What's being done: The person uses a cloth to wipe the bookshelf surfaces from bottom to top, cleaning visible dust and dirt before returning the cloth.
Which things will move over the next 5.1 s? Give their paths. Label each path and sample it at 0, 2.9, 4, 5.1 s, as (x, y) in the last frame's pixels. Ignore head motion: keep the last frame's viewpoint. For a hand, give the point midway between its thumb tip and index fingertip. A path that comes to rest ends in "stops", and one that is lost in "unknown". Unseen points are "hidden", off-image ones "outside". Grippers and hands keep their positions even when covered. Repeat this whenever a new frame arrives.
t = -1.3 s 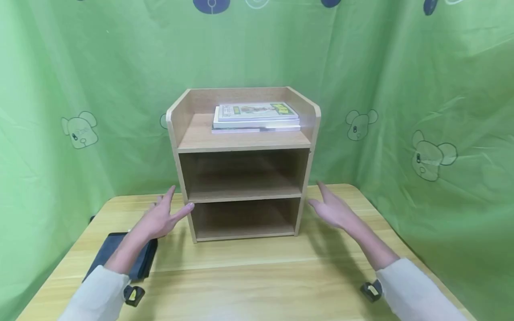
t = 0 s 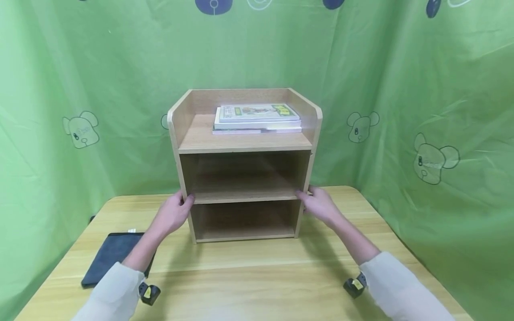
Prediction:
dark blue cloth: (118, 256) (169, 244) (227, 232) (240, 230)
left hand: (207, 195) (181, 246) (239, 230) (259, 236)

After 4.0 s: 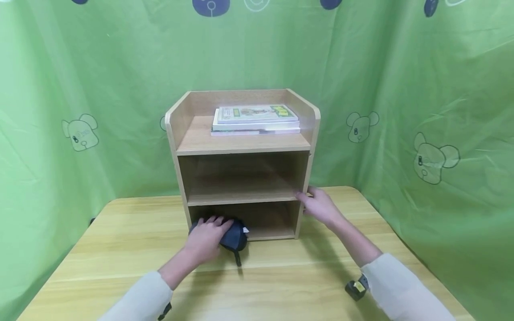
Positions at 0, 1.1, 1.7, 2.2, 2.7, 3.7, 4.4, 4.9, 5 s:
dark blue cloth: (226, 234) (240, 232) (271, 235) (241, 239) (225, 236) (265, 236) (223, 235) (252, 231) (259, 230)
left hand: (238, 232) (259, 238) (292, 244) (260, 244) (244, 240) (286, 241) (238, 237) (270, 237) (279, 237)

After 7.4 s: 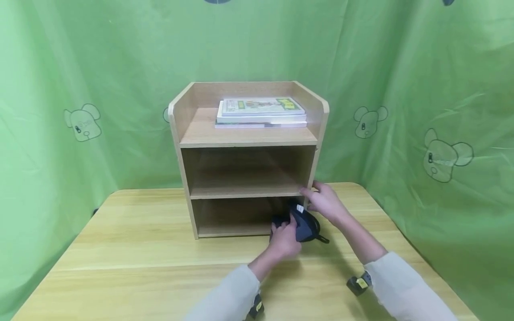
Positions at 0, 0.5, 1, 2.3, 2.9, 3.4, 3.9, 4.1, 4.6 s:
dark blue cloth: (299, 223) (302, 221) (306, 217) (300, 225) (285, 239) (252, 232) (251, 235) stops
left hand: (306, 228) (307, 226) (311, 219) (307, 230) (297, 238) (267, 238) (259, 234) (245, 210) (199, 175)

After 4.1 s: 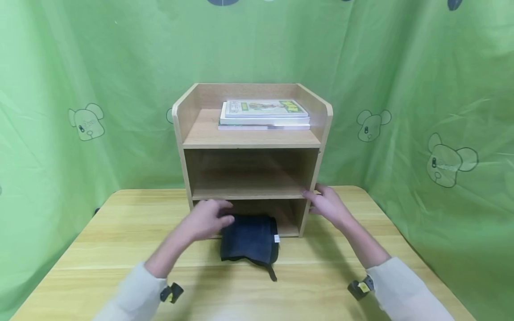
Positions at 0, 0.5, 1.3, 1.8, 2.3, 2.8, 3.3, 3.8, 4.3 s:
dark blue cloth: (250, 239) (250, 239) (250, 239) (250, 239) (250, 239) (246, 236) (249, 233) (247, 232) (225, 231)
left hand: (246, 212) (201, 177) (207, 196) stops
right hand: (317, 187) (318, 187) (319, 187) (316, 190) (302, 226) (260, 230) (258, 240) (253, 237) (232, 240)

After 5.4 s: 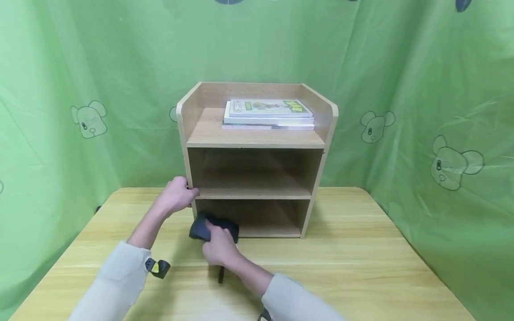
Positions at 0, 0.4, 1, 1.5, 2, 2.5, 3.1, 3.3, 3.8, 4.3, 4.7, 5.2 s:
dark blue cloth: (213, 227) (202, 214) (200, 215) (215, 223) (216, 226) (204, 212) (199, 212) (199, 213) (213, 223) (218, 232) (217, 233) (257, 186)
right hand: (219, 230) (214, 214) (217, 214) (220, 238) (221, 234) (215, 217) (216, 219) (216, 221) (218, 237) (225, 247) (240, 234) (279, 189)

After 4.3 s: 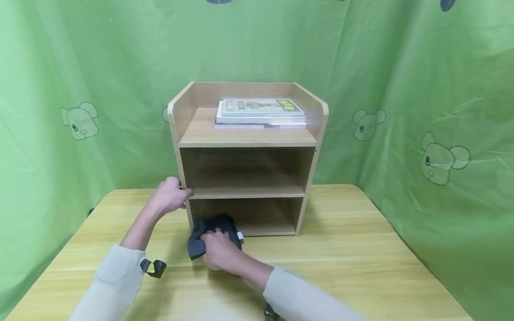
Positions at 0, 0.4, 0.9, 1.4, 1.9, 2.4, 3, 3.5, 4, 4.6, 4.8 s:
dark blue cloth: (213, 232) (212, 232) (250, 184) (266, 177) (271, 188) (276, 188) (276, 189) (271, 189) (217, 189) (217, 198) (236, 196)
left hand: (204, 191) (204, 191) (202, 192) (203, 191) (202, 192) (206, 192) (208, 204) (206, 205) (209, 207) stops
right hand: (220, 246) (234, 232) (272, 187) (287, 178) (287, 188) (285, 195) (284, 195) (275, 195) (223, 197) (225, 209) (245, 206)

